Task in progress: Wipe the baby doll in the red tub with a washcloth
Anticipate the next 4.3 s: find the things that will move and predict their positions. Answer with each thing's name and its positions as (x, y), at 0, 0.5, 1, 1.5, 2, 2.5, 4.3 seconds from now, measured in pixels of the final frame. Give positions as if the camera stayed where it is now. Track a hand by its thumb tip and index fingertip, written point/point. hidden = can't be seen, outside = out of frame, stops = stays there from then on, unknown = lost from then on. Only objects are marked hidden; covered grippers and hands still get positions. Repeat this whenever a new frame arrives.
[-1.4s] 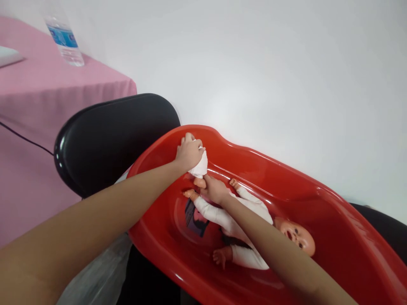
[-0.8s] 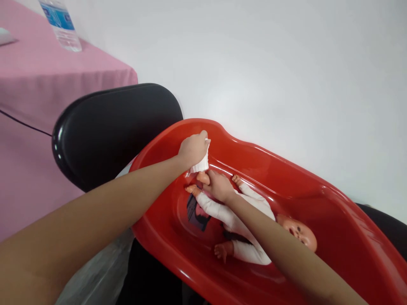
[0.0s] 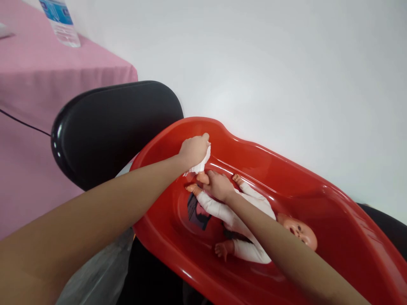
white and pink washcloth: (202, 162) (200, 167) (201, 176) (201, 180) (204, 182) (206, 181) (204, 177)
left hand: (208, 144)/(205, 145) (207, 148)/(205, 149) (210, 165)/(206, 163) (208, 162)/(207, 167) (212, 180)/(209, 175) (214, 165)/(208, 172) (212, 178)/(208, 176)

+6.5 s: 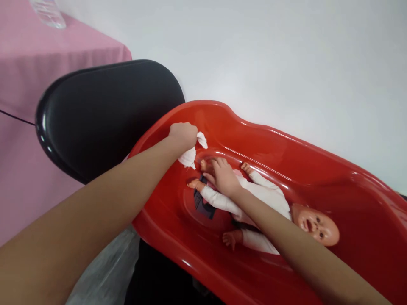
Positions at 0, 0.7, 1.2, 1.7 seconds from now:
white and pink washcloth: (191, 151) (212, 146) (208, 142) (205, 138)
left hand: (194, 139)/(191, 138) (221, 130)/(215, 133) (220, 115)/(223, 129) (217, 114)/(211, 133)
right hand: (203, 175)/(206, 165) (202, 187)/(205, 180) (213, 173)/(214, 174) (208, 178)/(210, 175)

